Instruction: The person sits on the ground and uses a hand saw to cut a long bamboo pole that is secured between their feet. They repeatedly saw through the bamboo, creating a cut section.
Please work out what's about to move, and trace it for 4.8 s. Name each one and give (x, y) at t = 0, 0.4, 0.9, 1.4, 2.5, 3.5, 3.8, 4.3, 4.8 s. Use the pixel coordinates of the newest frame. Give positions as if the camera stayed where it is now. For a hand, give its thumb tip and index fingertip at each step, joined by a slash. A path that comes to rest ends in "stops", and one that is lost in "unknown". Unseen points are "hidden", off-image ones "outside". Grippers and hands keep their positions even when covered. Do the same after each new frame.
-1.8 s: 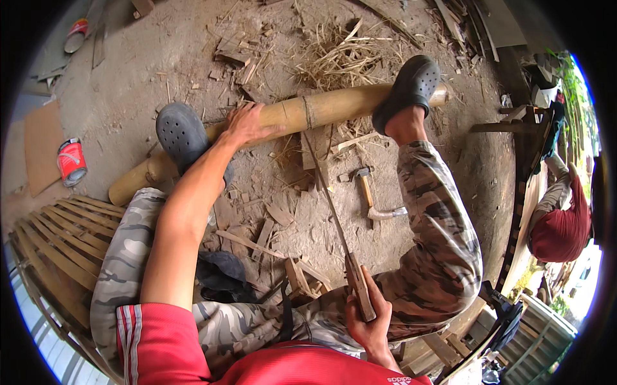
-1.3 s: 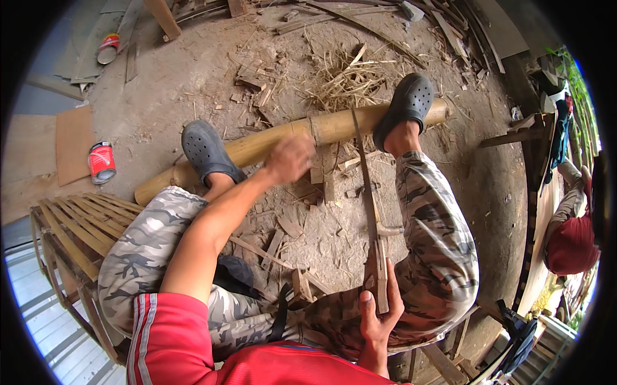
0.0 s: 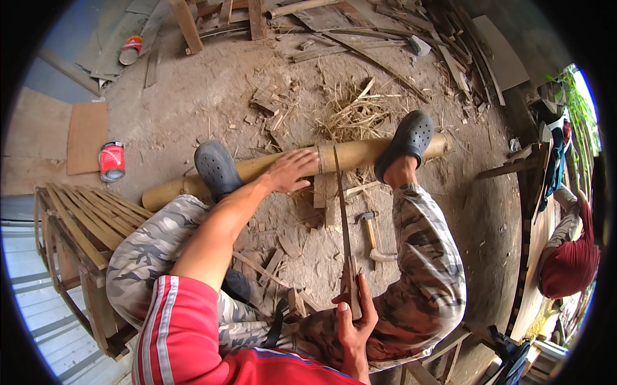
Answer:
hand saw with wooden handle: (346, 236) (335, 234) (323, 223) (306, 197) (302, 157) (306, 165) (306, 205) (302, 188) (303, 179)
left hand: (308, 174)/(310, 155) (302, 147)/(297, 136) (291, 189)/(286, 154) (297, 175)/(281, 148) (286, 184)/(280, 150) (287, 179)/(280, 152) (281, 177)/(275, 152) stops
right hand: (343, 303)/(360, 276) (337, 299)/(353, 274) (330, 274)/(344, 253) (313, 235)/(321, 215) (307, 195)/(311, 175) (308, 201)/(316, 178) (308, 241)/(314, 211) (306, 225)/(313, 195) (308, 215)/(312, 187)

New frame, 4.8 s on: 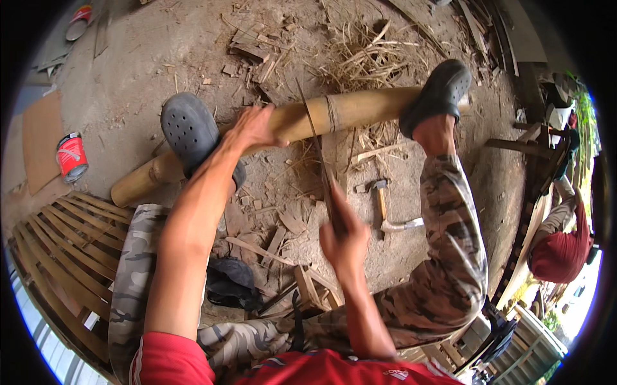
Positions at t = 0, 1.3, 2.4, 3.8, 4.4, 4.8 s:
hand saw with wooden handle: (321, 162) (322, 116) (354, 175) (334, 216) (431, 239) (445, 234)
left hand: (286, 146)/(271, 114) (301, 142)/(291, 96) (312, 107)/(285, 102) (286, 148)/(283, 100) (289, 147)/(281, 99) (278, 145)/(275, 99)
right hand: (329, 210)/(336, 173) (319, 152)/(337, 126) (352, 219)/(371, 187) (335, 266)/(346, 233) (426, 311)/(452, 283) (435, 299)/(460, 270)

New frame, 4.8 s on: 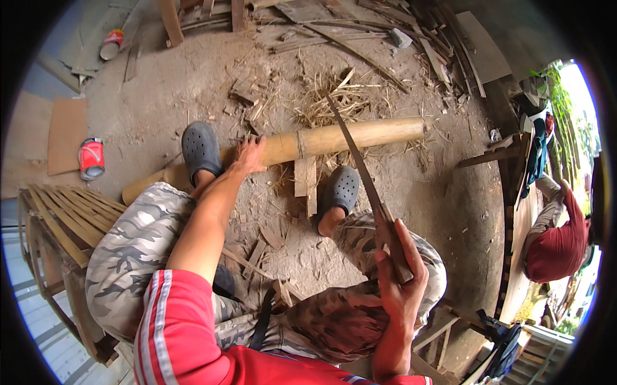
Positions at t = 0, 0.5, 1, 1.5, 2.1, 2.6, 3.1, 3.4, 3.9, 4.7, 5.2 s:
hand saw with wooden handle: (370, 190) (355, 190) (358, 194) (371, 198) (350, 187) (298, 192) (286, 194) (284, 195) (284, 188) (285, 199) (285, 190)
long bamboo pole: (274, 149) (278, 166) (274, 165) (278, 162) (270, 164) (276, 163) stops
left hand: (263, 172)/(262, 135) (267, 186)/(266, 154) (269, 188)/(267, 147) (257, 185)/(258, 147) (267, 185)/(265, 147) (269, 187)/(262, 147) (268, 186)/(260, 148) (272, 186)/(267, 148) stops
right hand: (380, 256)/(397, 223) (370, 255)/(384, 222) (369, 257)/(387, 228) (375, 268)/(395, 237) (362, 273)/(388, 241) (301, 235)/(313, 211) (286, 230)/(298, 204) (284, 232)/(297, 208) (285, 219)/(293, 190) (289, 243)/(296, 214) (290, 227)/(293, 195)

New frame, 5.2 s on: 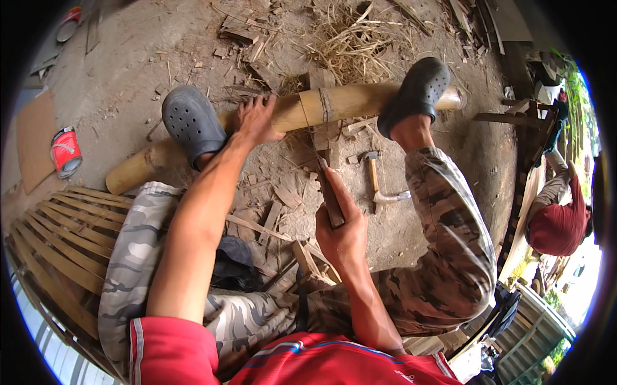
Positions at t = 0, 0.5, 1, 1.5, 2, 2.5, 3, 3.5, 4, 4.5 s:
hand saw with wooden handle: (317, 157) (324, 170) (316, 177) (312, 150) (316, 105) (313, 99) (308, 125) (317, 172) (327, 172) (314, 151)
right hand: (327, 204)/(328, 163) (339, 227)/(342, 187) (326, 228)/(328, 184) (326, 198)/(327, 158) (325, 146)/(328, 118) (320, 144)/(323, 112) (319, 175)/(319, 140) (329, 231)/(330, 188) (340, 221)/(339, 178) (328, 195)/(326, 159)

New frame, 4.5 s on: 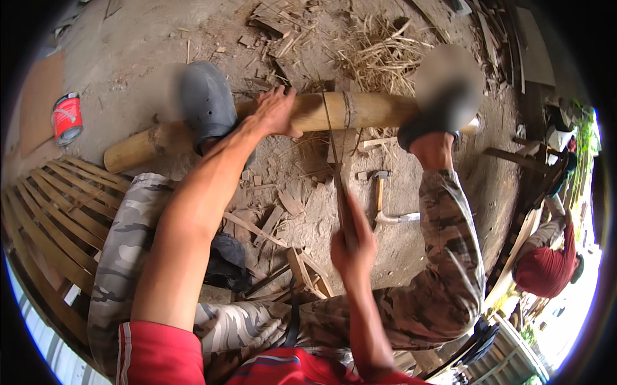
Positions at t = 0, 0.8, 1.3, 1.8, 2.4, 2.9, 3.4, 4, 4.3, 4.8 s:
hand saw with wooden handle: (336, 168) (341, 192) (336, 176) (340, 130) (334, 117) (335, 173) (341, 179) (342, 111) (344, 194) (341, 180)
right hand: (343, 216)/(348, 179) (340, 248)/(350, 212) (343, 219)/(348, 183) (345, 198)/(352, 160) (334, 180)/(346, 146) (339, 235)/(348, 197) (342, 229)/(350, 194) (348, 167)/(354, 134) (351, 246)/(357, 203) (345, 230)/(353, 188)

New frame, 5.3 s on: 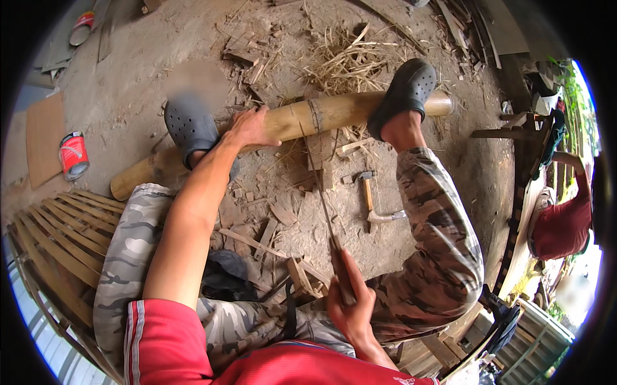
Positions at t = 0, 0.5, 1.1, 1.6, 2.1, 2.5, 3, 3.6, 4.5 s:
hand saw with wooden handle: (328, 217) (383, 211) (362, 208) (360, 208) (355, 208) (356, 212) (334, 214) (337, 206) (337, 212)
left hand: (279, 144)/(265, 108) (304, 164)/(301, 141) (301, 190)/(306, 169) (298, 110)/(281, 95) (303, 128)/(292, 101) (304, 171)/(314, 148) (289, 141)/(279, 106) (287, 144)/(279, 104) (281, 147)/(270, 105)
right hand: (334, 281)/(348, 249) (376, 281)/(395, 258) (359, 279)/(375, 253) (356, 278)/(375, 253) (352, 277)/(369, 251) (352, 276)/(372, 249) (340, 279)/(362, 247) (339, 279)/(362, 249) (343, 272)/(360, 244)

